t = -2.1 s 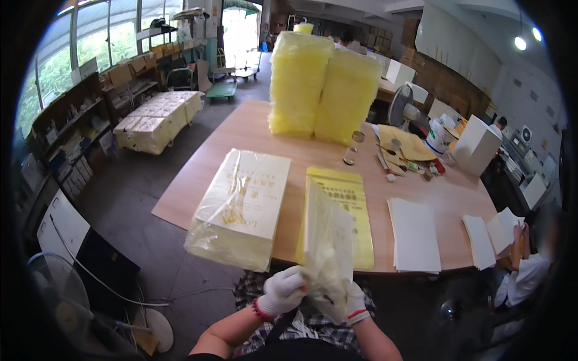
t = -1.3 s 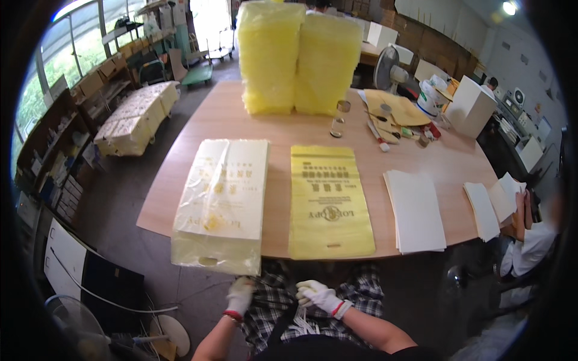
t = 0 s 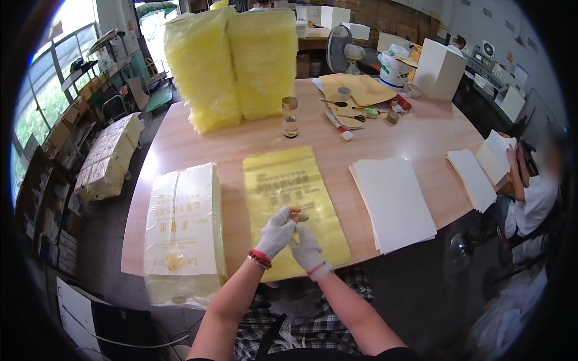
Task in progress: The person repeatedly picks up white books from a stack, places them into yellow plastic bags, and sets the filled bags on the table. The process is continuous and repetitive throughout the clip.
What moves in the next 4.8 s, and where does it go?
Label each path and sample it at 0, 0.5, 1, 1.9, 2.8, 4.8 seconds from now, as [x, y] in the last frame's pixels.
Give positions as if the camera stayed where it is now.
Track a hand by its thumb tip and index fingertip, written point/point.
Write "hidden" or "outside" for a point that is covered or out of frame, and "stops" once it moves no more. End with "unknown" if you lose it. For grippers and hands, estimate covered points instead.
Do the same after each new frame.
yellow plastic bag: [291, 206] [290, 214] [290, 214] [290, 214] [320, 231] [212, 236]
white book: [395, 203] [395, 203] [392, 199] [356, 268] [326, 272] [210, 224]
left hand: [294, 218]/[297, 212] [279, 247]/[275, 228] [348, 299]/[351, 294] [332, 293]/[332, 277] [352, 289]/[356, 265] [175, 304]/[186, 304]
right hand: [292, 242]/[295, 232] [365, 256]/[373, 238] [379, 241]/[390, 222] [389, 269]/[379, 267] [340, 286]/[348, 274] [265, 269]/[262, 262]

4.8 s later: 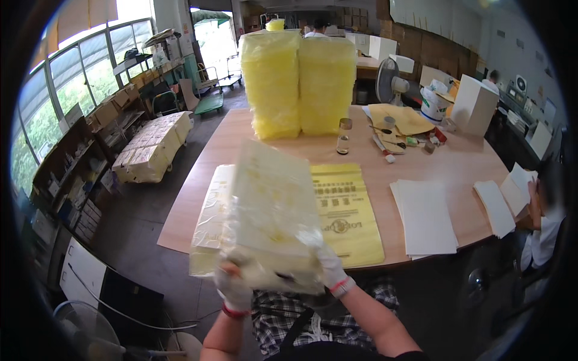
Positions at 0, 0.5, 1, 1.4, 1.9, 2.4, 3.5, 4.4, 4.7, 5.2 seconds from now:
yellow plastic bag: [271, 219] [236, 217] stops
white book: [273, 208] [238, 208] stops
yellow plastic bag: [346, 214] [346, 214] [339, 212] [341, 212] [339, 213] [340, 213] [341, 214] [341, 214] [331, 209] [337, 217]
white book: [426, 217] [426, 217] [426, 217] [426, 217] [426, 217] [426, 217] [431, 216] [388, 254] [376, 247] [337, 277]
left hand: [231, 267]/[239, 270] [221, 286]/[223, 287] [345, 254]/[341, 249] [342, 254]/[340, 252] [321, 208]/[324, 215] [328, 213]/[331, 220] [368, 274]/[372, 267] [375, 293]/[376, 272] [340, 224]/[334, 210] [351, 275]/[354, 261]
right hand: [312, 256]/[310, 249] [288, 288]/[282, 289] [338, 294]/[334, 293] [352, 273]/[346, 273] [360, 257]/[367, 260] [355, 251]/[364, 250] [413, 245]/[419, 235] [382, 273]/[385, 268] [391, 279]/[391, 269] [366, 262]/[384, 246]

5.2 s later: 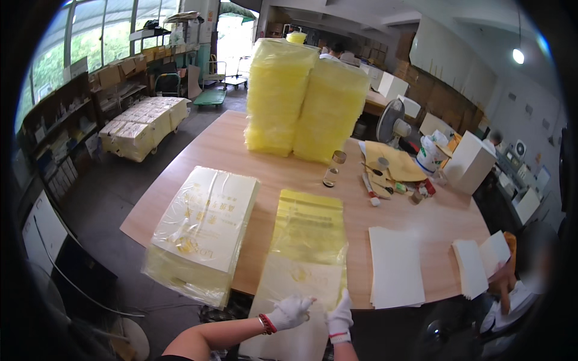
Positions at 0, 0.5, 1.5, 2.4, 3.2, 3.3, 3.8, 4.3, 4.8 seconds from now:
yellow plastic bag: [306, 250] [308, 252] [303, 282] [296, 305] [302, 292] [302, 286] [203, 225] stops
white book: [294, 311] [306, 312] [295, 320] [294, 316] [304, 284] [305, 278] [207, 214] stops
yellow plastic bag: hidden hidden [322, 230] [322, 230] [322, 230] [322, 230] [322, 230] [322, 230] [323, 243]
left hand: [308, 313]/[315, 299] [294, 296]/[300, 278] [258, 297]/[254, 299] [245, 329]/[244, 327] [267, 324]/[269, 324] [269, 321]/[269, 323] [147, 253]/[152, 256] [295, 304]/[295, 298] [304, 286]/[303, 284]
right hand: [327, 302]/[348, 290] [344, 292]/[353, 277] [328, 330]/[342, 307] [320, 358]/[337, 336] [343, 328]/[340, 326] [323, 320]/[320, 315] [221, 286]/[220, 283] [305, 331]/[301, 329] [307, 309]/[303, 306]

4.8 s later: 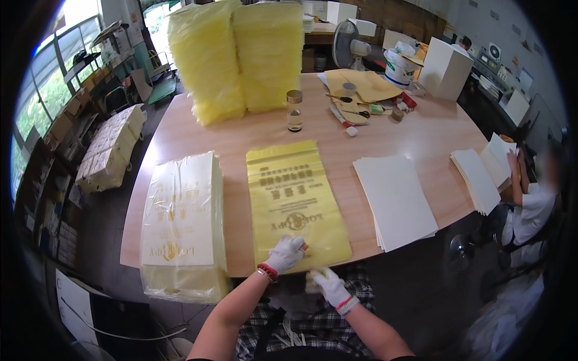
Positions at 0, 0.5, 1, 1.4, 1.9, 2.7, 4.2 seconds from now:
yellow plastic bag: [295, 204] [296, 205] [294, 207] [297, 209] [297, 209] [297, 209] [297, 250]
white book: [396, 200] [396, 200] [396, 200] [400, 198] [401, 212] [367, 251] [300, 285]
left hand: [303, 249]/[301, 247] [293, 211]/[295, 212] [287, 246]/[282, 224] [329, 288]/[334, 282] [353, 265]/[356, 263] [305, 239]/[290, 217] [267, 303]/[262, 297]
right hand: [314, 273]/[310, 270] [314, 250]/[321, 242] [341, 261]/[343, 251] [385, 241]/[395, 227] [379, 244]/[380, 240] [361, 274]/[368, 262] [345, 300]/[350, 272]

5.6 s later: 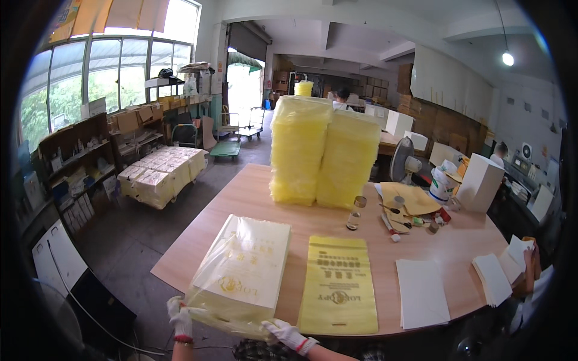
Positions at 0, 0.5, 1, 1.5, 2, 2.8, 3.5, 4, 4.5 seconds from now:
white book: [422, 292] [422, 292] [422, 292] [422, 292] [422, 292] [422, 292] [422, 290] [385, 335] [400, 324]
left hand: [183, 305]/[182, 300] [210, 258]/[206, 264] [222, 267]/[212, 255] [306, 349]/[310, 343] [334, 317]/[332, 316] [357, 291]/[361, 283] [364, 344]/[369, 340] [360, 350]/[358, 339] [363, 295]/[361, 274]
right hand: [267, 325]/[262, 327] [263, 273]/[267, 267] [264, 280]/[271, 279] [334, 360]/[330, 360] [338, 351]/[332, 349] [331, 310]/[336, 303] [413, 320]/[423, 309] [407, 346]/[404, 344] [394, 341]/[399, 335]

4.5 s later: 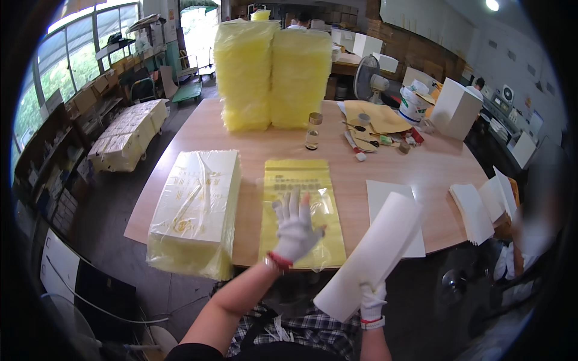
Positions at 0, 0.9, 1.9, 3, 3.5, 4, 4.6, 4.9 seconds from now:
yellow plastic bag: [301, 214] [297, 216] [296, 244] [226, 210] [193, 209] stops
white book: [370, 256] [303, 271] [293, 285] [228, 197] [194, 195] stops
yellow plastic bag: hidden hidden [300, 211] [300, 211] [300, 211] [295, 209] [294, 206] [286, 207]
left hand: [319, 222]/[313, 198] [296, 256]/[303, 245] [260, 288]/[255, 283] [180, 251]/[185, 257] [184, 279]/[185, 281] [303, 255]/[301, 254] [293, 221]/[297, 221] [305, 219]/[307, 212]
right hand: [363, 278]/[369, 270] [339, 249]/[347, 230] [336, 301]/[341, 276] [264, 249]/[260, 245] [250, 296]/[244, 292] [310, 295]/[307, 293] [314, 247]/[318, 247] [313, 248]/[315, 238]

